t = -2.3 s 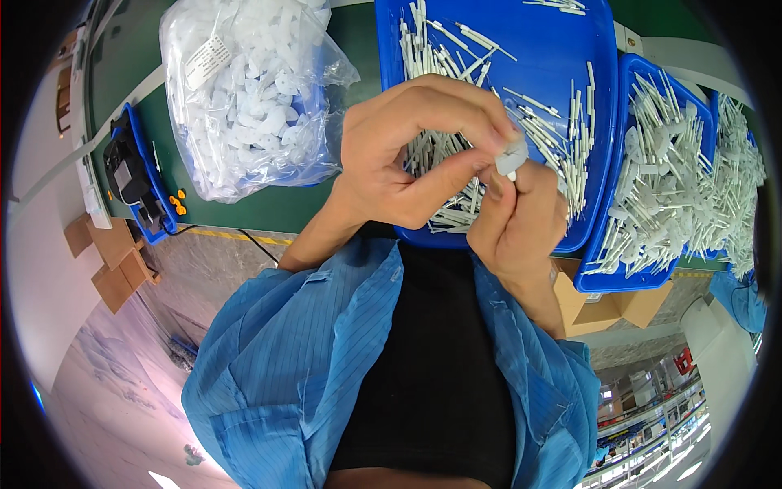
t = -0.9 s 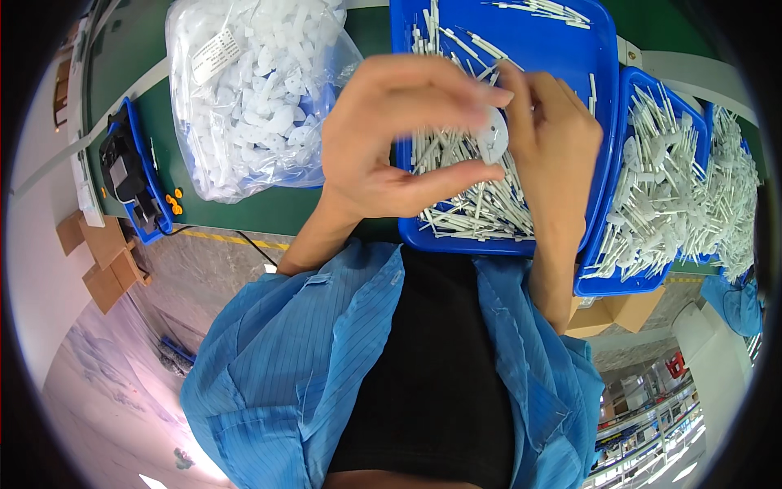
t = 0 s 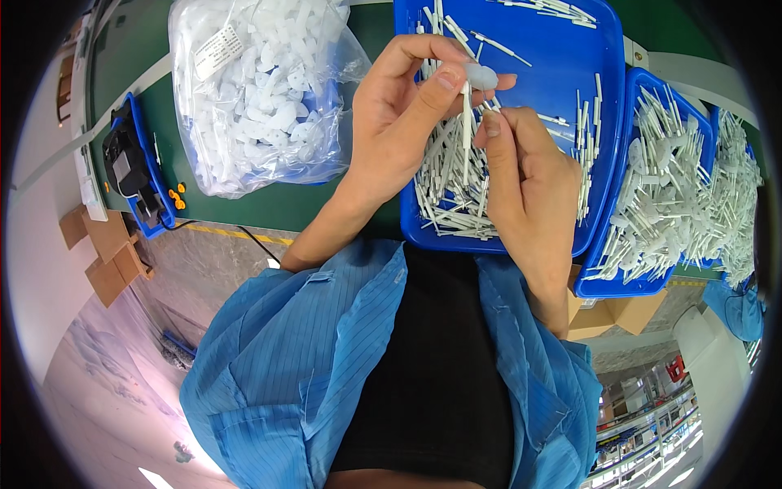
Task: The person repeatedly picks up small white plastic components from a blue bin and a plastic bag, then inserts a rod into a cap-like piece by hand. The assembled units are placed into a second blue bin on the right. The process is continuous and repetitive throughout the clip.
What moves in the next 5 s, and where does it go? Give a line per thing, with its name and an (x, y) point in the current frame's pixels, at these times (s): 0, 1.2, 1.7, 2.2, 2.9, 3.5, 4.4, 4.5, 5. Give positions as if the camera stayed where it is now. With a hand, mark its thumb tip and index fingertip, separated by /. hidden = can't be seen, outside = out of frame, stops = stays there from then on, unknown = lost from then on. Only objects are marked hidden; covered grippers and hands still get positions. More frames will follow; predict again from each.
translucent white curved plastic cap: (480, 77) (500, 116) (497, 118) (490, 107) (500, 104) (502, 107) (493, 153) (490, 143) (658, 215)
thin white rod with metal tip: (467, 132) hidden hidden hidden (455, 159) hidden hidden hidden hidden
thin white rod with metal tip: (490, 108) (511, 129) (527, 163) (506, 162) (473, 161) (501, 146) hidden hidden hidden
thin white rod with metal tip: hidden hidden hidden hidden (534, 132) (521, 122) hidden hidden hidden
left hand: (444, 72)/(467, 62) (482, 133)/(486, 99) (482, 143)/(483, 102) (471, 124)/(461, 96) (468, 107)/(468, 61) (482, 127)/(485, 86) (486, 182)/(500, 129) (482, 172)/(490, 130) (536, 182)/(536, 107)
right hand: (488, 123)/(490, 131) (492, 137)/(501, 126) (493, 140)/(494, 120) (507, 83)/(503, 85) (524, 143)/(514, 139) (508, 138)/(505, 136) (499, 163)/(501, 141) (507, 159)/(504, 137) (660, 239)/(664, 195)

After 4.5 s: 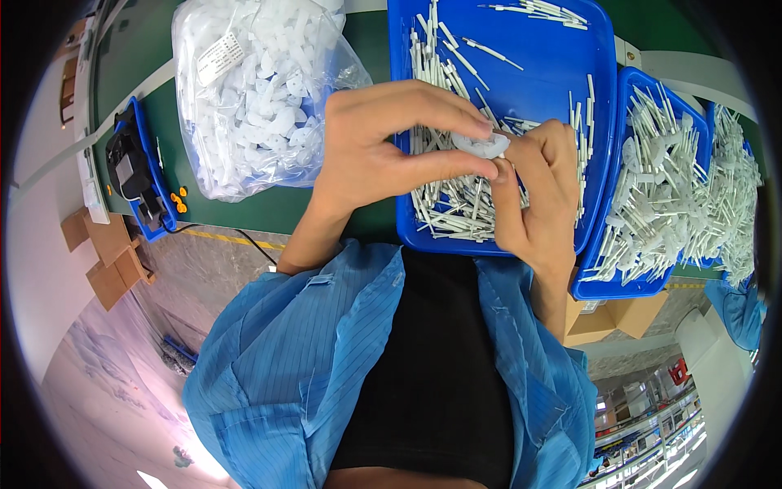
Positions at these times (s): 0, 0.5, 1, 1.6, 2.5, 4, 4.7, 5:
translucent white curved plastic cap: (481, 144) (652, 212) hidden hidden hidden hidden hidden hidden
translucent white curved plastic cap: hidden (571, 191) (552, 188) (542, 166) (541, 132) (527, 131) (522, 137) (531, 140)
thin white rod with metal tip: hidden hidden hidden (552, 162) (567, 139) (537, 150) (530, 153) (520, 159)
left hand: (475, 173)/(481, 131) (526, 181)/(524, 107) (535, 194)/(547, 176) (519, 174)/(531, 155) (517, 135)/(539, 109) (488, 136)/(496, 116) (502, 149)/(503, 117) (508, 152)/(509, 122)
right hand: (499, 160)/(496, 138) (655, 235)/(658, 191) (609, 204)/(612, 190) (554, 173)/(564, 165) (540, 138)/(541, 129) (511, 157)/(523, 146) (514, 169)/(510, 160) (523, 165)/(520, 151)

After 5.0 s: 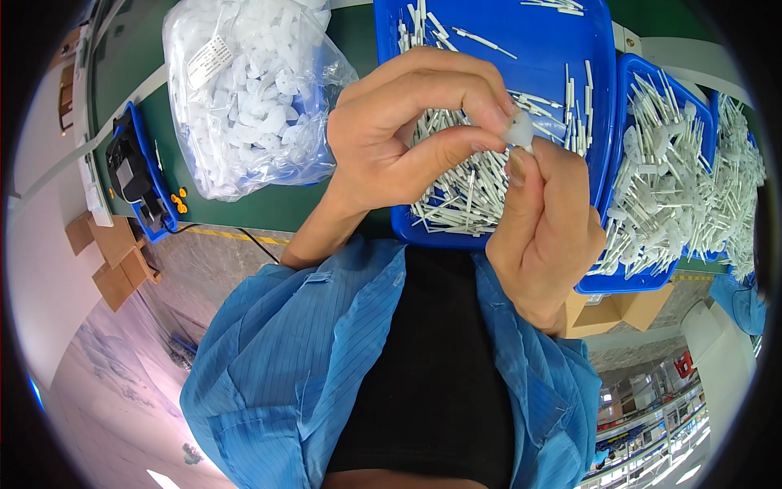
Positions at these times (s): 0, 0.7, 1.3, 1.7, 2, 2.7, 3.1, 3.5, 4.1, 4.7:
translucent white curved plastic cap: (519, 131) (499, 154) (513, 136) (525, 155) (509, 134) (513, 136) (514, 137) (506, 132) (497, 119) (499, 116)
small bunch of white rods: hidden hidden hidden hidden hidden hidden (525, 157) hidden hidden (547, 149)
left hand: (497, 144)/(497, 113) (506, 181)/(500, 116) (504, 173)/(496, 132) (511, 176)/(522, 177) (497, 171)/(497, 149) (503, 162)/(514, 112) (504, 161)/(507, 117) (493, 151)/(502, 111) (493, 145)/(496, 97) (487, 143)/(484, 118)
right hand: (514, 158)/(510, 143) (494, 167)/(501, 144) (496, 169)/(506, 132) (553, 138)/(523, 142) (578, 105)/(581, 102) (546, 153)/(557, 124) (506, 163)/(494, 146) (505, 157)/(496, 139) (500, 158)/(493, 140) (503, 141)/(504, 124)

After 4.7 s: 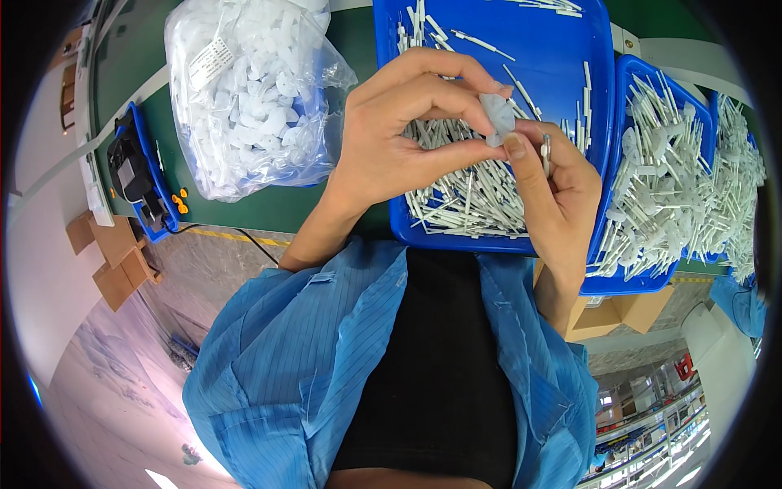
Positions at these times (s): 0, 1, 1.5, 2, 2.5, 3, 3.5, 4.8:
translucent white curved plastic cap: (497, 117) (510, 130) (504, 131) (508, 120) (505, 117) (471, 92) (478, 91) (511, 147)
small bunch of white rods: (545, 150) (542, 141) (546, 141) (537, 167) (522, 166) (524, 141) (491, 125) (523, 164)
left hand: (485, 145)/(482, 120) (481, 142)/(483, 117) (480, 138)/(497, 110) (487, 143)/(488, 110) (481, 147)/(490, 114) (455, 93)/(451, 74) (457, 97)/(462, 75) (496, 166)/(494, 125)
right hand: (502, 143)/(502, 126) (512, 142)/(511, 143) (507, 152)/(514, 140) (489, 153)/(508, 135) (484, 154)/(508, 135) (498, 152)/(492, 124) (492, 140)/(486, 133) (502, 158)/(502, 138)

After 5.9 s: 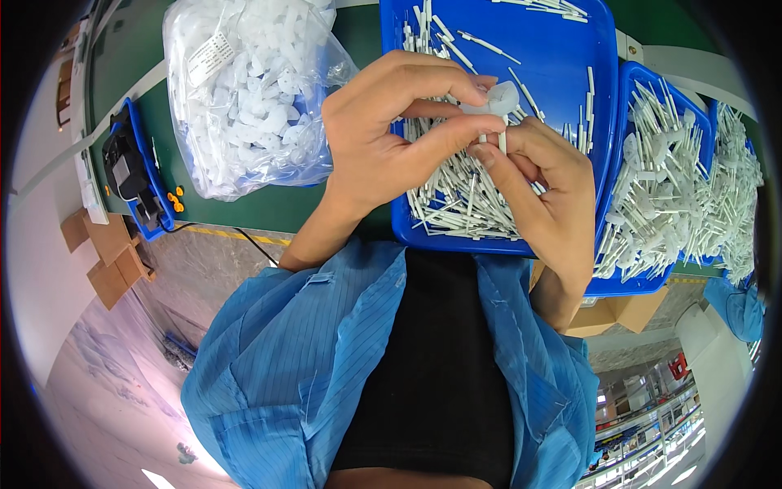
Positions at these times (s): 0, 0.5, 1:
translucent white curved plastic cap: (496, 100) (453, 41) (450, 43)
small bunch of white rods: (502, 141) (432, 98) (437, 90)
left hand: (478, 120)/(474, 90) (424, 55)/(424, 28) (420, 58)/(427, 28)
right hand: (486, 158)/(493, 153) (496, 47)/(498, 24) (482, 101)/(489, 91)

